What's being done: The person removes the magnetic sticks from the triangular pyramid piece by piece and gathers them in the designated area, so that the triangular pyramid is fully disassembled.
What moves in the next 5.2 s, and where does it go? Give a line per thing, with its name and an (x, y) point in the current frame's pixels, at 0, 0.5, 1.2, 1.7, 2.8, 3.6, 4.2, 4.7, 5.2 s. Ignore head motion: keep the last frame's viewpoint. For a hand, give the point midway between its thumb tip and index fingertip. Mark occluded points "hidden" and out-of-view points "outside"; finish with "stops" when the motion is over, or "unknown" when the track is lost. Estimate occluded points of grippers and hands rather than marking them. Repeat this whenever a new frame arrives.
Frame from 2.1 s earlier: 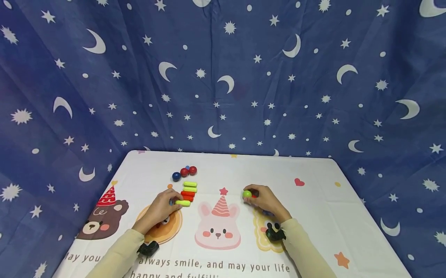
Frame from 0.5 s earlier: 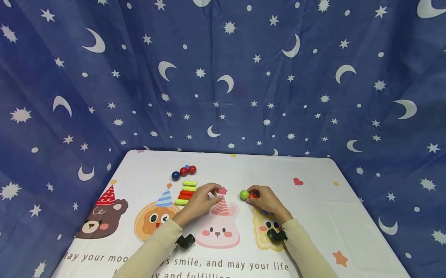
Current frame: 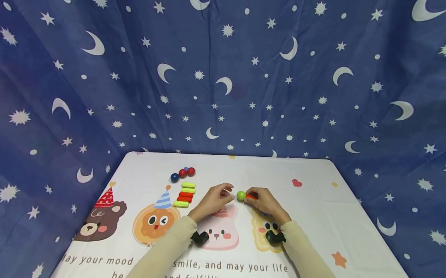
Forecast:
green magnetic ball: (241, 196) (240, 196) (238, 196) (235, 196) (209, 182) (179, 179) (169, 181) (169, 184) (170, 186)
left hand: (233, 193) (240, 194) (239, 196) (236, 195) (210, 182) (180, 179) (169, 180) (168, 183) (166, 182)

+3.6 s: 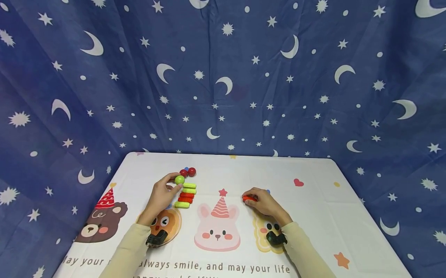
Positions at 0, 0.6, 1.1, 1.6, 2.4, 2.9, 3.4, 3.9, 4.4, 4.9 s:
green magnetic ball: (180, 180) (170, 182) (169, 184) (171, 186) stops
red magnetic stick: (249, 198) (249, 199) (249, 199) (250, 199) (248, 197) (245, 196) (241, 198) (238, 198) (235, 198) (222, 196)
left hand: (181, 179) (170, 181) (169, 184) (167, 182) (205, 191) (226, 196) (236, 198) (237, 199) (232, 199) (220, 197)

